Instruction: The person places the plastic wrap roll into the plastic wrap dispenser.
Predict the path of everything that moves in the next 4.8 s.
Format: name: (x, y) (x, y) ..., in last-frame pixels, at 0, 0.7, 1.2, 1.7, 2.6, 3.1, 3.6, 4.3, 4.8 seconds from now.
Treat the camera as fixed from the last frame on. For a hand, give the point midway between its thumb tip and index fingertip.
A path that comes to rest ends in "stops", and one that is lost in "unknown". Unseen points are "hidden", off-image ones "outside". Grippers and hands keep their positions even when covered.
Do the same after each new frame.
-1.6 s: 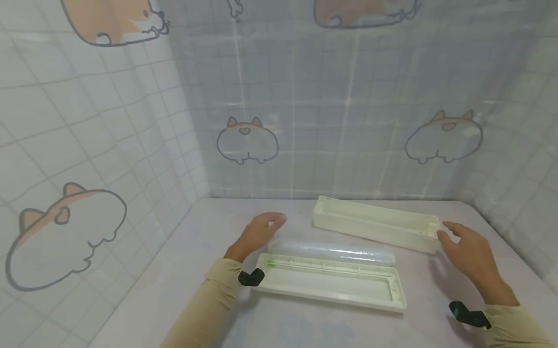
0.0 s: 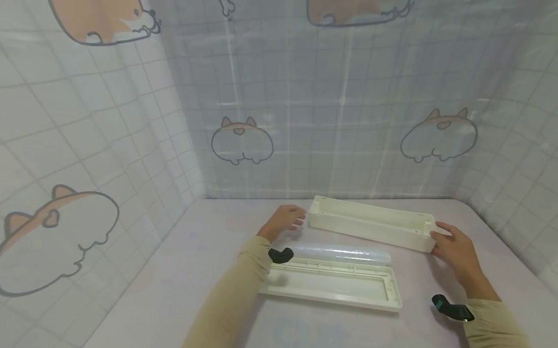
cream plastic dispenser box: (370, 223) (370, 223) (370, 222) (370, 222) (371, 223) (370, 223) (367, 223) (363, 221) (355, 219)
left hand: (298, 213) (304, 208) (307, 208) (308, 208) (309, 208) (308, 207) (304, 208) (300, 208) (292, 207)
right hand: (432, 228) (431, 228) (430, 228) (430, 229) (430, 229) (431, 228) (425, 228) (421, 225) (411, 222)

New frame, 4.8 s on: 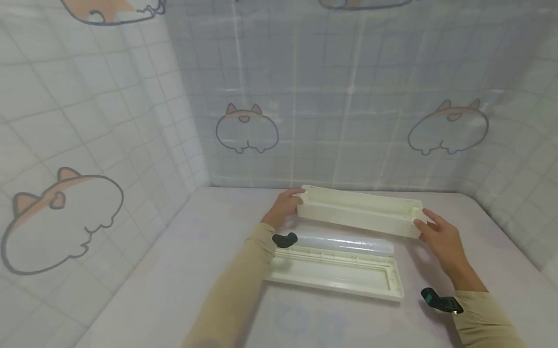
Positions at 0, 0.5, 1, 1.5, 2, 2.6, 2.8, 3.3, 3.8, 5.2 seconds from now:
cream plastic dispenser box: (359, 211) (351, 208) (346, 205) (343, 205) (339, 207) (335, 210) (334, 210) stops
left hand: (296, 197) (289, 196) (284, 196) (282, 198) (277, 200) (275, 205) (274, 205) (271, 206) (271, 207) (258, 226)
right hand: (416, 215) (406, 210) (397, 207) (395, 207) (391, 207) (387, 210) (385, 210) (382, 211) (383, 213) (387, 236)

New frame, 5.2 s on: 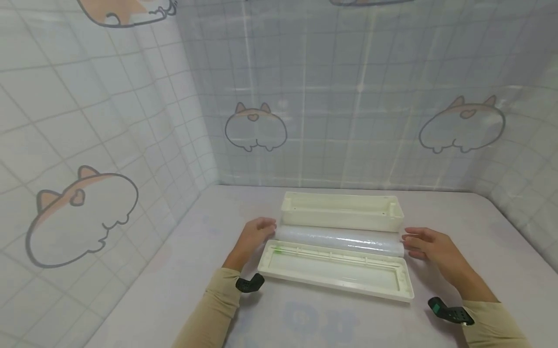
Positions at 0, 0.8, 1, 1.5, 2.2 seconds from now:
right hand: (400, 236) (394, 246) stops

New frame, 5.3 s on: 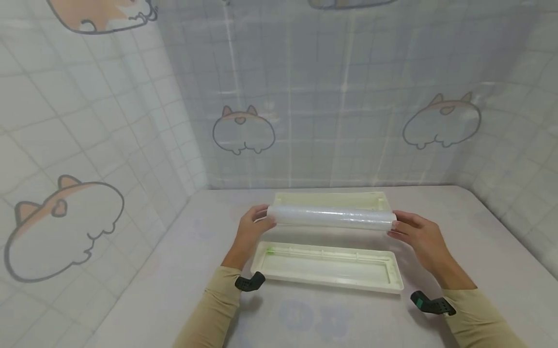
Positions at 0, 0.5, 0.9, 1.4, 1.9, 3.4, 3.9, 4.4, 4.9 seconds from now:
plastic wrap roll: (331, 217) (331, 212) (333, 208) (334, 207) (336, 202) (331, 197) stops
left hand: (265, 213) (265, 210) (267, 206) (269, 205) (270, 204) stops
right hand: (389, 218) (388, 211) (389, 207) (390, 205) (391, 199) (382, 194) stops

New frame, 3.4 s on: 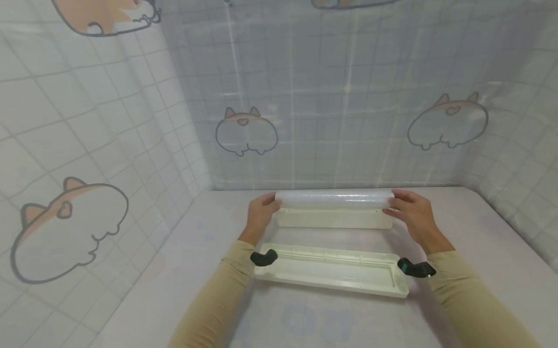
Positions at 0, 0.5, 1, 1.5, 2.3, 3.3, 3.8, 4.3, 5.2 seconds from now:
left hand: (271, 198) (271, 198) (272, 198) (272, 201) (272, 204) (271, 204) (271, 204) (271, 205) (262, 217)
right hand: (386, 196) (385, 195) (385, 195) (383, 195) (381, 196) (380, 198) (379, 198) (380, 199) (394, 208)

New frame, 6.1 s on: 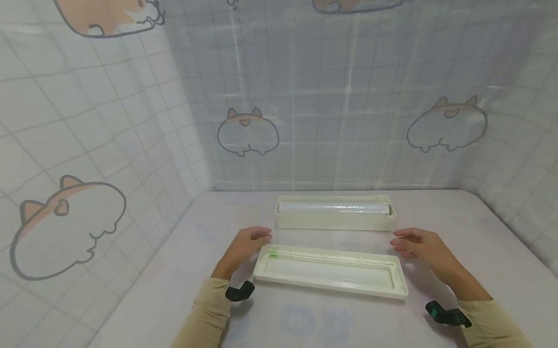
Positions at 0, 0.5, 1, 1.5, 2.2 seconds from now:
left hand: (263, 236) (261, 242) stops
right hand: (389, 238) (391, 252) (390, 258) stops

